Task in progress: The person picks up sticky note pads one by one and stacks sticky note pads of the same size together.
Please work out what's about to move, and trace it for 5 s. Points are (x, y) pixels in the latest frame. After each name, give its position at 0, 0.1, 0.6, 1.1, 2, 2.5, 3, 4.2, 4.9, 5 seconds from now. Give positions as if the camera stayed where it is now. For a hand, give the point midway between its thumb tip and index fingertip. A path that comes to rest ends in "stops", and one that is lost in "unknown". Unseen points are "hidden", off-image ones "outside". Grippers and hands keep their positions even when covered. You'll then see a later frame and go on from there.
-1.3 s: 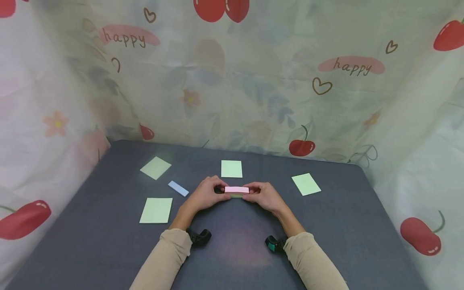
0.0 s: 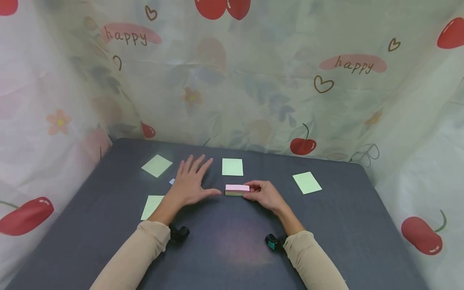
narrow blue sticky note pad: (173, 182) (173, 182) (173, 182) (173, 182) (179, 186) (181, 186) (184, 177) (212, 165) (226, 171) (228, 171)
left hand: (216, 174) (212, 173) (195, 172) (184, 176) (178, 182) (177, 182) (179, 176) (205, 168) (221, 173) (222, 173)

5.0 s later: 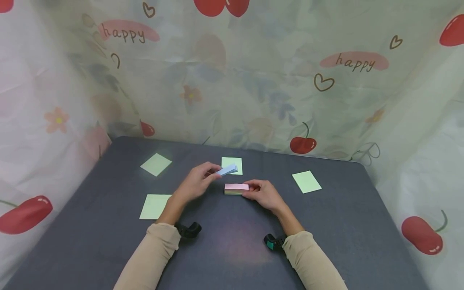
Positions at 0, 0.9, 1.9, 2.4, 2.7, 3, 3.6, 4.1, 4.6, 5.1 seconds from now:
narrow blue sticky note pad: (227, 170) (237, 178) (238, 185) stops
left hand: (222, 172) (231, 178) (235, 184) (231, 185) (231, 185) (231, 186) (231, 185) (231, 183) (226, 169) (222, 161)
right hand: (242, 188) (243, 188) (242, 189) (242, 186) (242, 186) (242, 187) (242, 187) (245, 187) (252, 173) (249, 161)

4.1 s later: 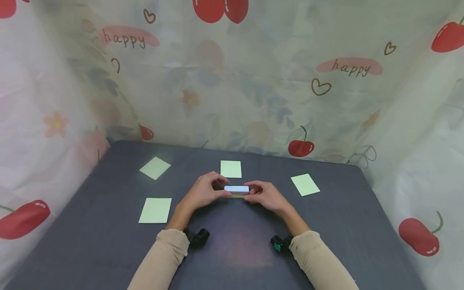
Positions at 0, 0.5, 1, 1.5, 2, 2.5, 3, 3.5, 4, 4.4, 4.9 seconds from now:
left hand: (230, 186) (225, 171) (221, 164) (224, 164) (225, 166) (228, 167) (228, 165) (230, 165) (231, 165) (232, 166) (232, 169)
right hand: (244, 190) (251, 175) (248, 164) (241, 166) (238, 168) (238, 167) (239, 164) (241, 162) (240, 167) (239, 169) (243, 165)

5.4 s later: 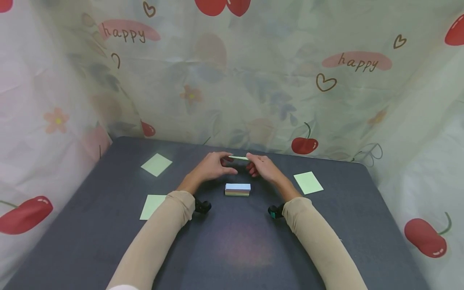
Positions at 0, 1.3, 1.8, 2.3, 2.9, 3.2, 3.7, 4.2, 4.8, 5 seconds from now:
square green sticky note pad: (239, 159) (238, 169) stops
left hand: (236, 163) (233, 168) (233, 167) (231, 167) (225, 163) (212, 163) (180, 168) (161, 183) (156, 197) (156, 199)
right hand: (246, 160) (245, 167) (244, 168) (245, 168) (243, 160) (230, 162) (200, 180) (182, 194) (170, 200) (169, 201)

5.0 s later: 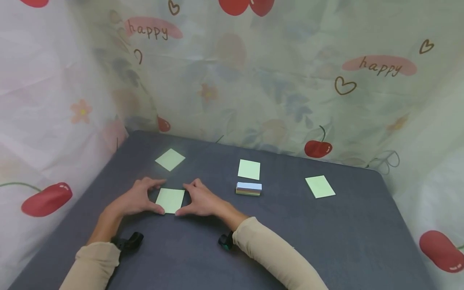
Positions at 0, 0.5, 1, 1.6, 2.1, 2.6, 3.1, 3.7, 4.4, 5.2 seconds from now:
square green sticky note pad: (170, 201) (170, 201) (173, 198) (190, 189) (210, 177) (231, 166) (249, 162) (255, 162) stops
left hand: (169, 194) (169, 198) (172, 195) (188, 183) (203, 170) (221, 161) (239, 155) (244, 163) (245, 167) (244, 163)
right hand: (182, 196) (182, 199) (183, 194) (200, 179) (220, 170) (241, 164) (255, 159) (262, 160) (262, 162) (259, 165)

